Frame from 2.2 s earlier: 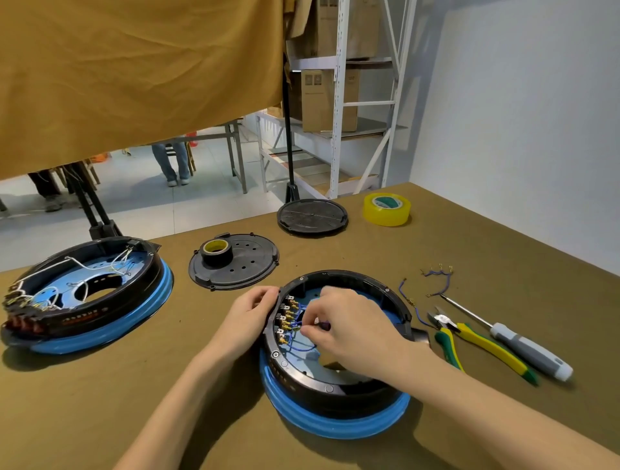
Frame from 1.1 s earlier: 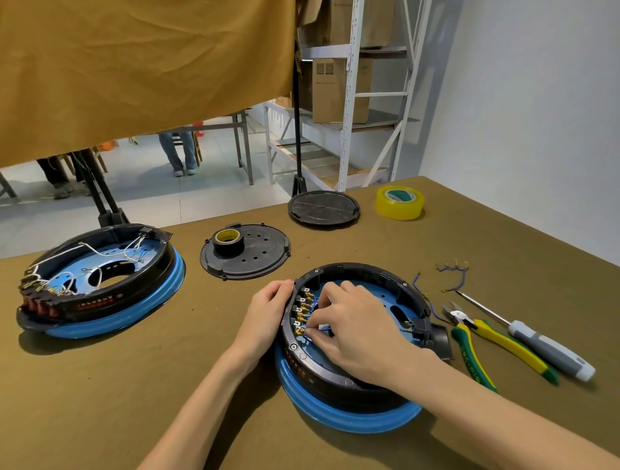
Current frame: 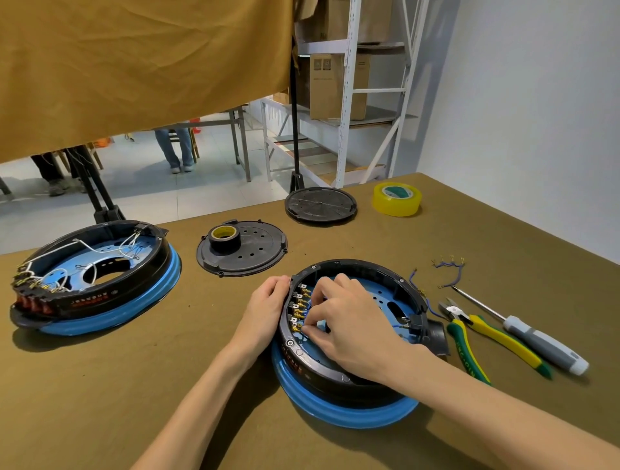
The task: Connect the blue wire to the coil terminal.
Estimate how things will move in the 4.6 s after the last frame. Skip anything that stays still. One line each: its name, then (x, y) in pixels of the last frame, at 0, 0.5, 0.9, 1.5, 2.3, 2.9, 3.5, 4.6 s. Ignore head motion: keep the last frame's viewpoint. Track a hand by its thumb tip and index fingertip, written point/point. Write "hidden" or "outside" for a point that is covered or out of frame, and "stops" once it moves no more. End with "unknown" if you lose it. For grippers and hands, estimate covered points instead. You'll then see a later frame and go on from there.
left hand: (288, 276)/(300, 282) (287, 275)/(299, 279) (287, 275)/(297, 277) (288, 274)/(300, 281) (340, 282)/(345, 280) (341, 279)/(345, 269) (338, 287)/(341, 277) (396, 315)/(400, 319)
right hand: (298, 320)/(303, 324) (296, 319)/(305, 320) (297, 321)/(298, 320) (296, 320)/(299, 323) (335, 275)/(334, 276) (380, 276)/(381, 273) (379, 275)/(381, 275) (393, 268)/(382, 276)

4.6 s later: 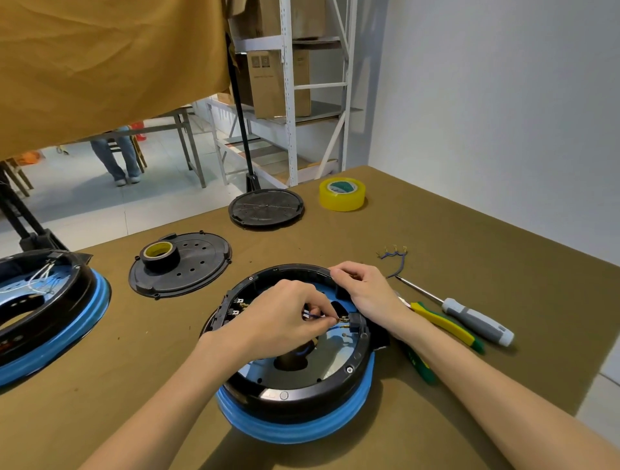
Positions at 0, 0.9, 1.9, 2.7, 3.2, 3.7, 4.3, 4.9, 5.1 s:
short blue wire: hidden hidden hidden (336, 324) (295, 354) stops
short blue wire: hidden hidden hidden hidden hidden (355, 270) (285, 254) (287, 255) (292, 272)
left hand: (335, 316)/(340, 319) (338, 318)/(342, 321) (345, 314)/(346, 321) (333, 314)/(340, 311) (286, 293)/(301, 280) (276, 289)/(274, 260) (279, 249)/(283, 244) (276, 252)/(279, 246) (282, 257)/(283, 255)
right hand: (333, 267)/(324, 276) (332, 267)/(324, 277) (333, 268)/(326, 281) (333, 268)/(324, 279) (346, 255)/(339, 268) (361, 268)/(359, 270) (304, 261)/(301, 261) (310, 263)/(302, 263) (301, 265)/(293, 271)

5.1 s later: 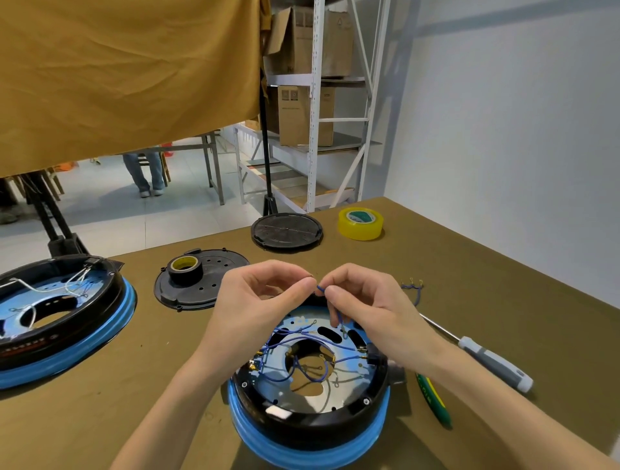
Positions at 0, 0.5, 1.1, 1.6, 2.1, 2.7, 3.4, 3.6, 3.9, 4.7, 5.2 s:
short blue wire: (329, 298) (391, 328) (381, 329) (381, 328) (391, 327) stops
left hand: (313, 282)/(313, 280) (265, 303)/(275, 301) (247, 308)/(263, 299) (245, 310)/(262, 300) (249, 312)/(266, 304) (250, 311)/(267, 304) (250, 311)/(266, 304) (255, 308)/(269, 305) (258, 308)/(271, 308) (260, 308)/(272, 311) (258, 306)/(270, 316)
right hand: (328, 291)/(319, 296) (293, 337)/(296, 352) (259, 336)/(260, 351) (260, 357)/(269, 372) (279, 355)/(289, 384) (269, 362)/(271, 377) (272, 358)/(275, 371) (271, 360)/(274, 374) (269, 360)/(273, 375) (271, 363)/(271, 375) (277, 353)/(279, 368)

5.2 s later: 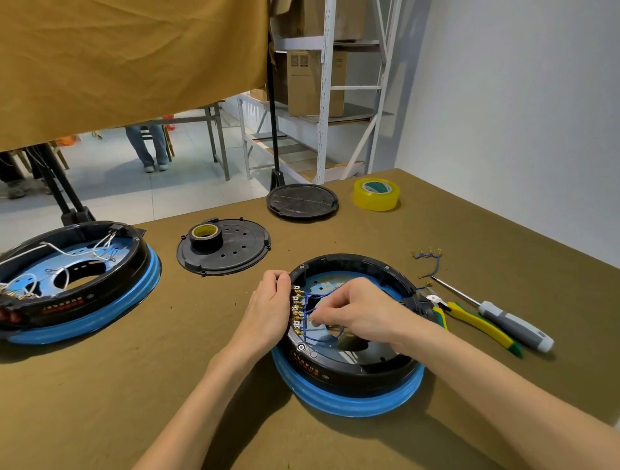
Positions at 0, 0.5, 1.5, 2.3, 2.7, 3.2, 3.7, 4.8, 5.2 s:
short blue wire: (418, 289) (357, 295) (364, 311) (367, 323) stops
left hand: (285, 270)/(297, 279) (321, 272)/(335, 271) (369, 270)/(378, 272) (385, 295)/(385, 297) (385, 296)/(385, 298) (386, 297)/(388, 298) (386, 296)/(388, 298) (385, 294)/(390, 296) (387, 291)/(383, 300)
right hand: (308, 312)/(310, 326) (338, 266)/(327, 274) (401, 261)/(382, 264) (389, 258)/(390, 272) (401, 281)/(420, 303) (398, 281)/(407, 299) stops

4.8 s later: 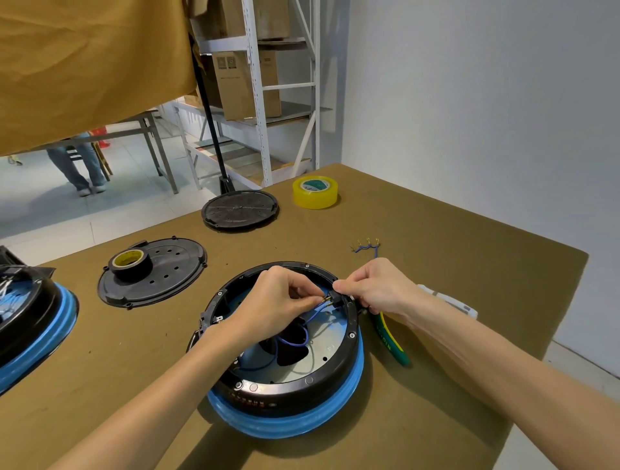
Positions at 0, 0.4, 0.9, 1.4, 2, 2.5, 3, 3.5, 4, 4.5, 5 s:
round black and blue appliance base: (282, 349) (284, 349) (284, 349) (283, 349) (282, 350) (281, 351) (292, 333) (293, 333) (289, 336) stops
short blue wire: (305, 329) (305, 330) (306, 331) (306, 331) (306, 330) (305, 330) (309, 312) (309, 312) (309, 312) hidden hidden
branched blue wire with brass terminals: (372, 248) (372, 248) (372, 248) (372, 248) (372, 248) (372, 248) (372, 248) (360, 246) (314, 212) (285, 280) (270, 275)
left hand: (319, 296)/(324, 298) (320, 293)/(319, 302) (323, 293)/(318, 310) (323, 292)/(319, 307) (320, 291)/(318, 307) (323, 291)/(323, 305) (240, 283)/(248, 266) (236, 289)/(235, 263) (254, 265)/(251, 244) (273, 268)/(282, 265) (262, 272)/(263, 265)
right hand: (332, 284)/(339, 301) (329, 283)/(338, 301) (332, 279)/(332, 298) (331, 280)/(334, 299) (334, 279)/(334, 297) (333, 279)/(332, 295) (353, 249)/(351, 271) (376, 247)/(375, 253) (315, 223)/(315, 224) (291, 315)/(296, 311) (272, 264)/(263, 274)

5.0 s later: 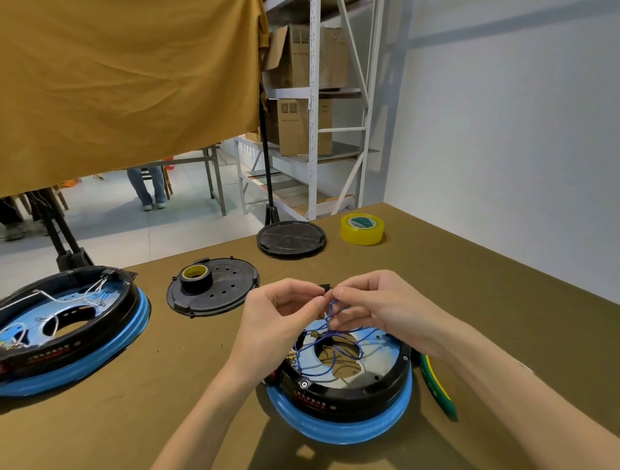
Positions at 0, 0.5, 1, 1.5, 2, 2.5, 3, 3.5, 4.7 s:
branched blue wire with brass terminals: (330, 303) (320, 286) (315, 323) (315, 300) (319, 302) (316, 309) (320, 321) (345, 293) (340, 314)
left hand: (324, 300)/(325, 293) (300, 295)/(308, 286) (312, 309)/(314, 308) (307, 304)/(311, 300) (310, 293)/(316, 306) (301, 300)/(297, 320) (321, 309)/(320, 317) (322, 304)/(325, 302) (326, 316)/(328, 328)
right hand: (333, 293)/(323, 302) (334, 281)/(326, 277) (324, 339)/(309, 329) (357, 290)/(351, 284) (343, 306)/(333, 319) (351, 320)/(351, 332) (332, 323)/(322, 310) (343, 300)/(342, 300) (331, 319)/(333, 320)

